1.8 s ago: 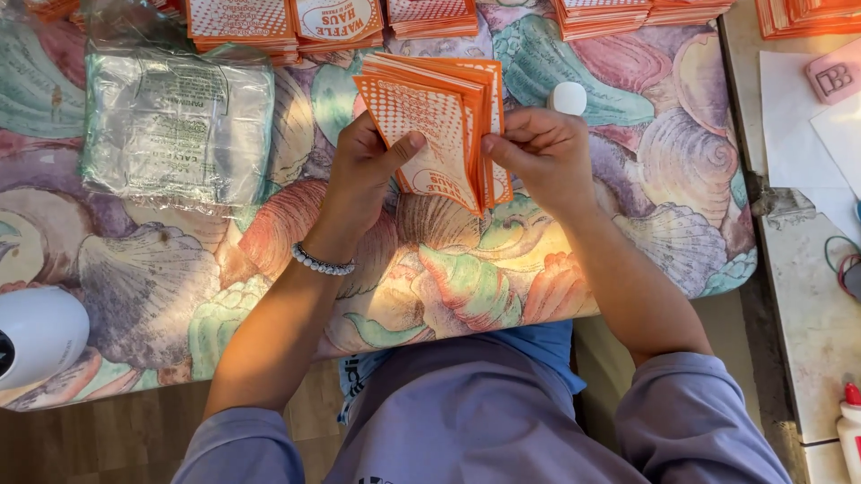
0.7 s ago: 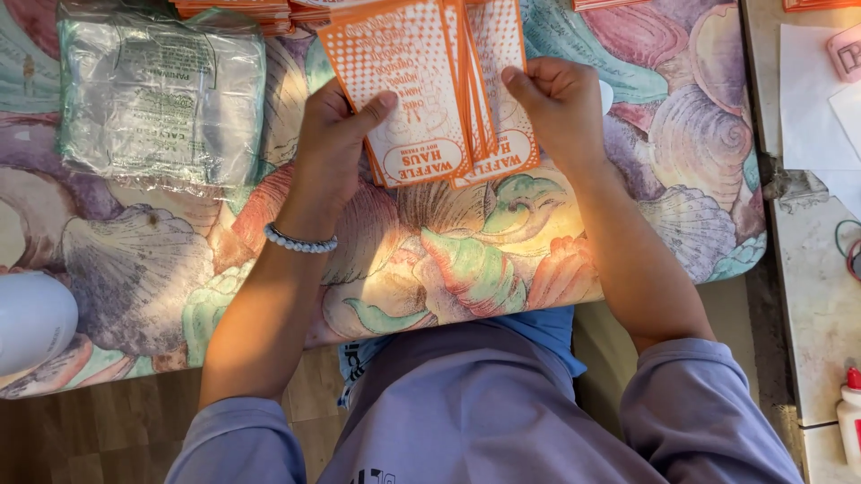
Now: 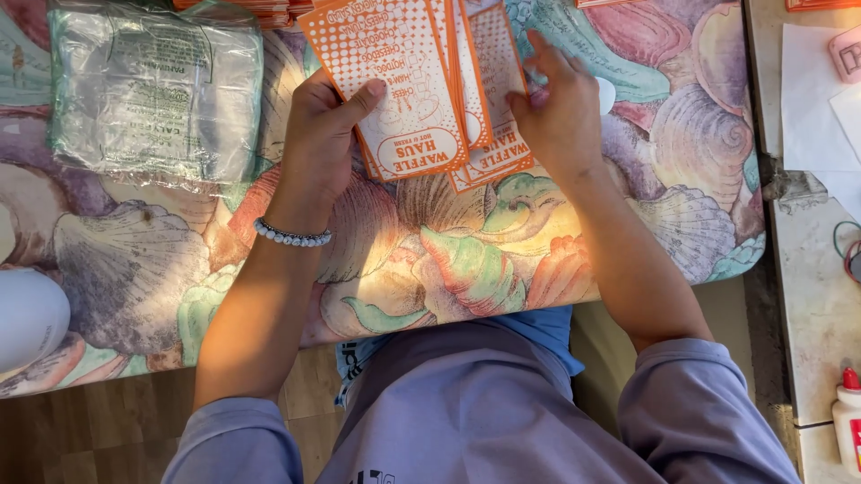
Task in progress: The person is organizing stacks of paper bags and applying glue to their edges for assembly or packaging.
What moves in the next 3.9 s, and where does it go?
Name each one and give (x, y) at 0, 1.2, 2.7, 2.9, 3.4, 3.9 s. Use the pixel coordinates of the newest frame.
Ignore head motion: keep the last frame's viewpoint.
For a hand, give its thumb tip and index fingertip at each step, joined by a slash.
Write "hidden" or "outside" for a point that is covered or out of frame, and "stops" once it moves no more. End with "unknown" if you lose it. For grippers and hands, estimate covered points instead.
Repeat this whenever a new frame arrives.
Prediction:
stack of orange and white paper bags: (397, 83) (409, 87) (420, 90) (424, 96) (399, 88) (403, 93)
left hand: (382, 84)/(373, 76) (393, 90)/(385, 86) (405, 94)/(394, 92) (406, 95)/(399, 79) (385, 84)/(377, 65) (391, 86)/(381, 78)
right hand: (517, 98)/(534, 30) (503, 82)/(519, 45) (488, 96)/(500, 47) (493, 106)/(511, 33) (508, 78)/(551, 13) (501, 81)/(532, 40)

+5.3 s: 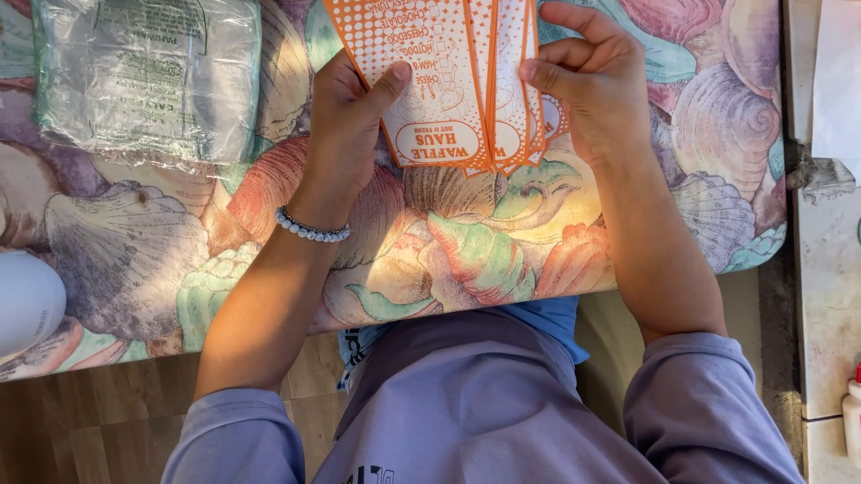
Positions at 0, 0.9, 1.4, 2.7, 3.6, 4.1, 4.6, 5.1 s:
stack of orange and white paper bags: (424, 78) (408, 69) (421, 77) (423, 77) (430, 80) (425, 83) (421, 86) (418, 92)
left hand: (407, 65)/(398, 58) (396, 63)/(387, 48) (406, 67)/(397, 61) (414, 65)/(406, 61) (419, 71)/(411, 64) (414, 70)/(405, 52) (411, 69)/(401, 53) (406, 73)/(411, 86)
right hand: (523, 66)/(542, 14) (524, 40)/(551, 0) (514, 60)/(540, 13) (536, 37)/(598, 72) (514, 55)/(524, 23) (526, 43)/(531, 13) (518, 59)/(549, 50) (528, 37)/(559, 13)

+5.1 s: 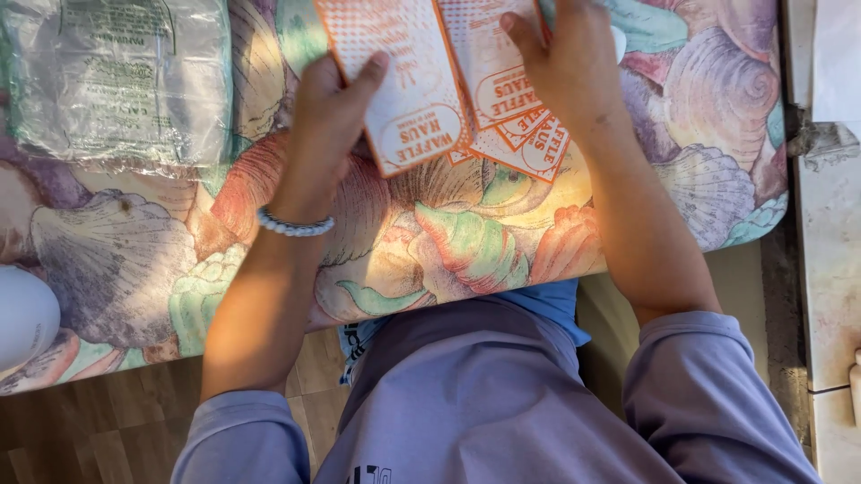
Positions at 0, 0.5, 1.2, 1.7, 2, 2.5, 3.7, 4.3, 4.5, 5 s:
stack of orange and white paper bags: (398, 81) (413, 49) (453, 82) (455, 80) (451, 82) (505, 50) (484, 42) (505, 11) (508, 10) (500, 23)
left hand: (383, 61)/(390, 74) (382, 28)/(386, 30) (426, 65)/(389, 66) (413, 70)/(383, 65) (411, 68)/(382, 65) outside outside outside (497, 11)/outside (504, 53)/outside
right hand: (510, 15)/outside (496, 34)/outside (459, 67)/outside (470, 77)/outside (456, 96)/outside outside (484, 6)/outside (506, 5)/outside (505, 10)/outside (527, 40)/outside

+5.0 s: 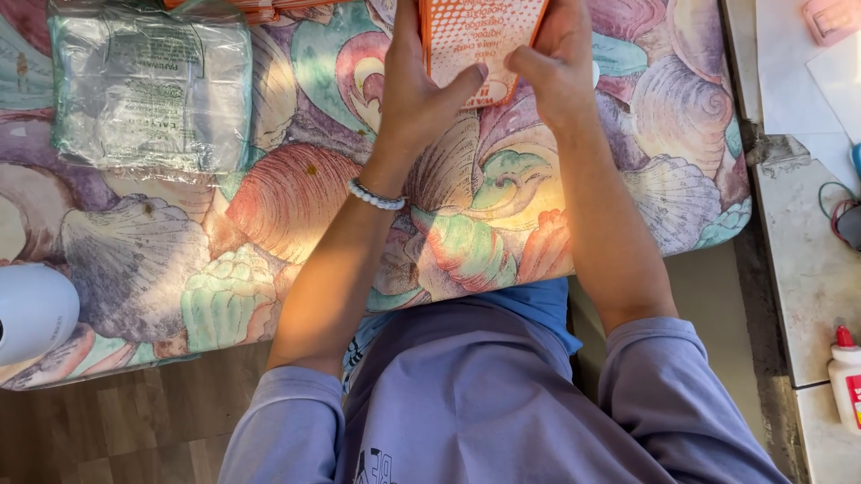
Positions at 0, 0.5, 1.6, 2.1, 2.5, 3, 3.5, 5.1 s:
stack of orange and white paper bags: (479, 40) (474, 43) (435, 41) (463, 76) (451, 59) (446, 33) (442, 29) hidden
left hand: (483, 65)/outside (465, 56)/(433, 17) (422, 37)/(389, 16) (423, 144)/outside (420, 123)/outside (412, 102)/outside (403, 95)/(379, 6) (356, 37)/outside
right hand: (503, 56)/outside (499, 52)/(507, 22) (456, 54)/outside (457, 87)/(448, 21) (484, 115)/outside (444, 82)/(422, 8) (419, 74)/(424, 67) unknown

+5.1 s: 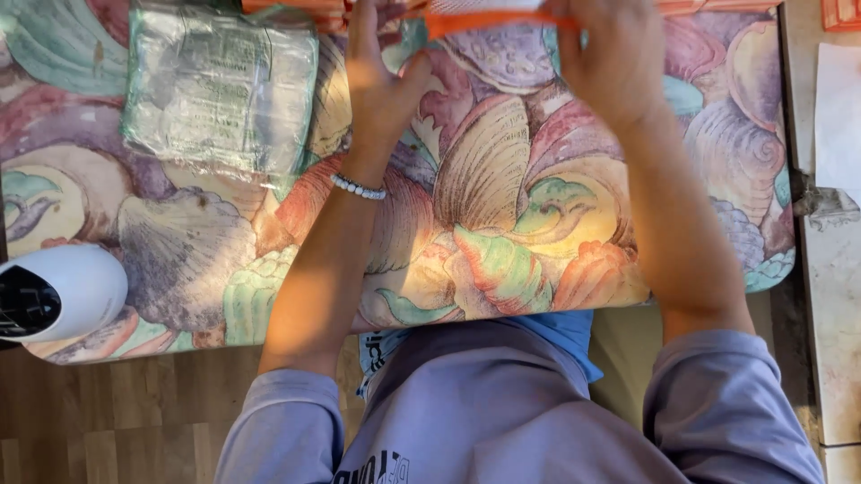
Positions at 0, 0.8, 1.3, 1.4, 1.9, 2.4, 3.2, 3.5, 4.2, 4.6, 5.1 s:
small bunch of orange and white paper bags: hidden hidden hidden hidden hidden hidden hidden hidden hidden (602, 107) (519, 234)
left hand: (420, 54)/outside (451, 109)/(460, 39) (471, 104)/(456, 63) (475, 95)/(460, 63) (471, 79)/(464, 69) (471, 80)/(459, 72) (455, 71)/(453, 66) (457, 74)/(455, 69) (452, 81)/(449, 76) (447, 80)/(463, 89) (478, 226)/(481, 217)

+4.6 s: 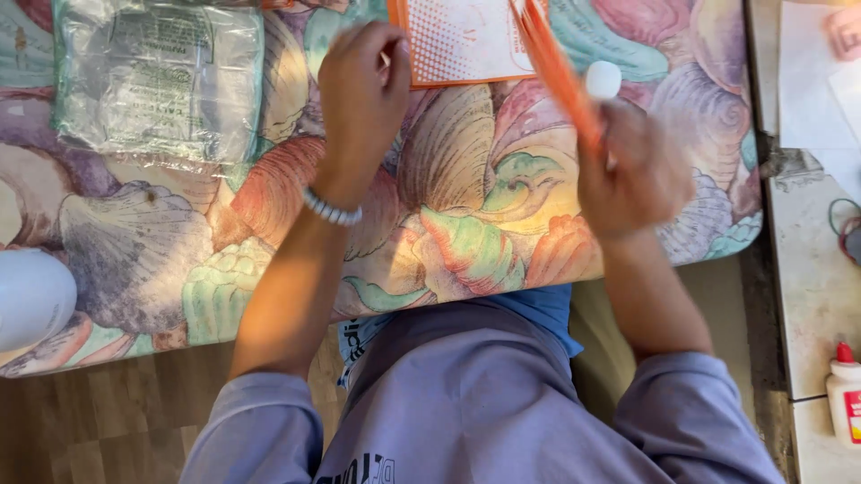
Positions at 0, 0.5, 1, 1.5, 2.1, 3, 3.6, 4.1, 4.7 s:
small bunch of orange and white paper bags: (558, 74) (484, 212) (477, 218) (482, 203) (487, 233) (491, 182) (514, 169) (502, 168) (501, 168)
orange and white Waffle Haus paper bag: hidden hidden hidden hidden hidden (426, 162) (405, 175) (388, 192) (383, 195)
left hand: (401, 54)/(419, 63) (442, 206)/(444, 197) (430, 228)/(430, 201) (426, 210)/(429, 203) (461, 224)/(465, 220) (425, 190)/(407, 164) (387, 175)/(354, 113) (405, 230)/(419, 179) (439, 197)/(447, 138)
right hand: (576, 126)/(592, 136) (529, 217)/(655, 148) (513, 216)/(553, 162) (534, 206)/(550, 162) (536, 193)/(504, 139) (484, 183)/(495, 160) (519, 152)/(527, 131) (515, 157)/(522, 152) (518, 152)/(536, 160)

